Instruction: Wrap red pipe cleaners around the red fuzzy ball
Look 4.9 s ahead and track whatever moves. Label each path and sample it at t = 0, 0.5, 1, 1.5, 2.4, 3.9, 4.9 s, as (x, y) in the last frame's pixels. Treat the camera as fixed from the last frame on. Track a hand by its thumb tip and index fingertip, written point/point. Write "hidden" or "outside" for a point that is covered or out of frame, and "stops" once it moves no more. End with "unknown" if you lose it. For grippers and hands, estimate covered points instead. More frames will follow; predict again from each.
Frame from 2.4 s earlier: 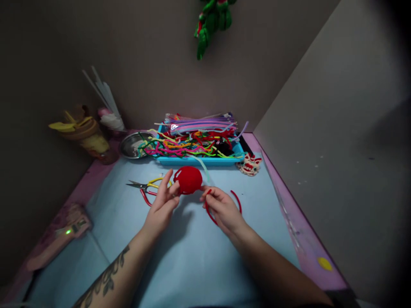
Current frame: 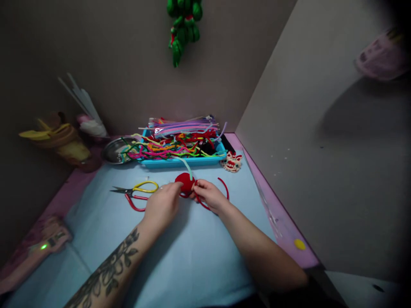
red fuzzy ball with pipe cleaner frame: (185, 183) (183, 187) (182, 188) (186, 191) (176, 186) (181, 184) (178, 187)
long red pipe cleaner: (213, 211) (206, 210) (204, 209) (207, 205) (194, 215) (198, 213) (196, 212)
left hand: (185, 197)/(186, 184) (177, 192)/(173, 180) (170, 190)/(169, 188) (176, 192)/(180, 188) (185, 201)/(186, 200) (176, 193)/(167, 181) (180, 196)/(170, 180)

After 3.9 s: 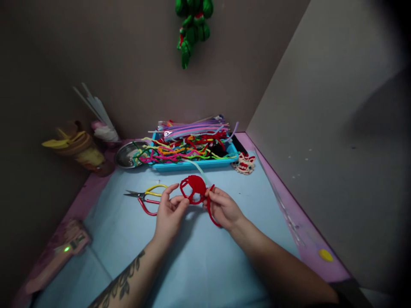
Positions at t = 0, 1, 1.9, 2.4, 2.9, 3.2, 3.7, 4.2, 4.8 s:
red fuzzy ball with pipe cleaner frame: (193, 189) (191, 192) (179, 197) (158, 196) (167, 190) (178, 184) (188, 188) (189, 192) (186, 192)
long red pipe cleaner: (213, 219) (210, 218) (207, 216) (204, 219) (200, 221) (198, 223) (244, 214) (252, 227) (247, 228)
left hand: (189, 198)/(178, 185) (193, 202)/(182, 184) (182, 197)/(178, 183) (128, 184)/(145, 182) (160, 188)/(160, 179) (182, 201)/(171, 178) (191, 199)/(175, 181) (194, 200)/(179, 184) (194, 202)/(177, 184)
right hand: (207, 192)/(207, 194) (206, 193)/(205, 194) (181, 243)/(177, 242) unknown

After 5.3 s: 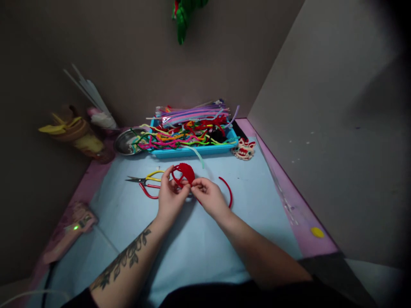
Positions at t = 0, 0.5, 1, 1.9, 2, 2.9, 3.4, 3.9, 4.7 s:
red fuzzy ball with pipe cleaner frame: (184, 175) (183, 175) (185, 175) (188, 176) (187, 177) (187, 176) (185, 175) (186, 175) (194, 171)
long red pipe cleaner: (231, 199) (227, 197) (225, 194) (238, 199) (216, 215) (208, 219) (238, 203) (209, 219) (246, 208)
right hand: (192, 188)/(191, 187) (192, 186)/(192, 188) (190, 186)/(192, 187) (193, 185)/(198, 189) (193, 183)/(197, 190) (195, 180)/(195, 185) (193, 181)/(192, 185) (194, 182)/(196, 185) (203, 177)/(202, 179)

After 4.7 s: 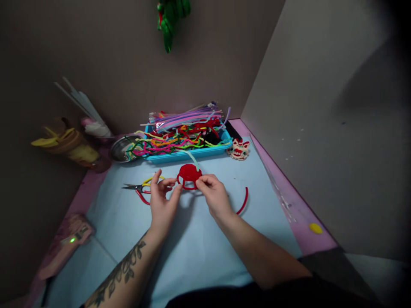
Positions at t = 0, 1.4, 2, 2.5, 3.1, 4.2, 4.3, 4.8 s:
red fuzzy ball with pipe cleaner frame: (189, 175) (170, 179) (173, 180) (166, 176) (170, 178) (175, 182) (177, 184) (182, 187)
long red pipe cleaner: (241, 209) (225, 188) (212, 178) (189, 205) (179, 211) (196, 205) (196, 206) (198, 216)
left hand: (180, 186)/(161, 170) (171, 180)/(157, 169) (175, 184)/(169, 173) (160, 177)/(157, 170) (164, 178)/(163, 172) (165, 180)/(164, 175) (167, 181)/(167, 175) (172, 185)/(171, 179)
right hand: (197, 181)/(197, 183) (191, 194)/(186, 191) (197, 183)/(206, 164) (188, 192)/(190, 196) (178, 221)/(179, 227) (188, 188)/(190, 191) (193, 182)/(192, 184) (195, 181)/(197, 180)

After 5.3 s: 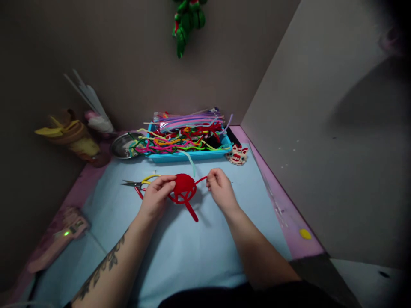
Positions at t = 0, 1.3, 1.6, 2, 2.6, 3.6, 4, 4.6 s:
red fuzzy ball with pipe cleaner frame: (183, 187) (183, 186) (183, 188) (182, 187) (184, 185) (183, 185) (182, 186) (173, 177)
long red pipe cleaner: (192, 211) (191, 202) (199, 177) (197, 182) (201, 172) (213, 173) (226, 182) (186, 173)
left hand: (176, 182)/(174, 178) (174, 179)/(174, 176) (176, 181)/(175, 178) (175, 181)/(174, 178) (176, 183)/(175, 179) (173, 180)/(173, 176) (171, 180)/(171, 176) (164, 176)/(162, 171)
right hand: (208, 174)/(208, 178) (199, 185)/(189, 179) (199, 186)/(192, 184) (200, 184)/(196, 180) (203, 175)/(199, 178) (216, 171)/(218, 170) (209, 176)/(209, 175) (206, 181)/(203, 178)

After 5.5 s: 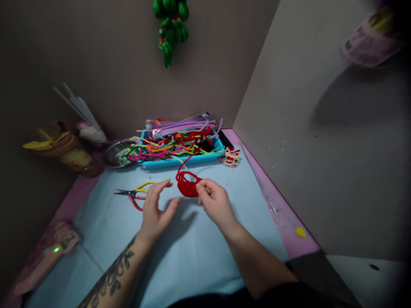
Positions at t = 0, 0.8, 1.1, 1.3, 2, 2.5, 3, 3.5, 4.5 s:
red fuzzy ball with pipe cleaner frame: (189, 185) (178, 191) (178, 194) (173, 192) (172, 191) (176, 191) (181, 181) (174, 187) (173, 186)
long red pipe cleaner: (184, 163) (157, 159) (164, 170) (161, 168) (190, 218) (194, 233) (191, 231) (191, 232) (196, 228)
left hand: (176, 199)/(168, 182) (170, 192)/(161, 173) (175, 195)/(160, 171) (169, 190)/(156, 171) (166, 187)/(159, 175) (166, 187)/(160, 176) (176, 195)/(159, 177) (173, 192)/(162, 178) (173, 191)/(162, 177)
right hand: (196, 183)/(196, 191) (200, 182)/(198, 191) (189, 192)/(191, 185) (193, 189)/(193, 192) (208, 183)/(206, 179) (186, 195)/(184, 195) (183, 195)/(186, 197) (186, 197)/(181, 199) (184, 195)/(182, 197)

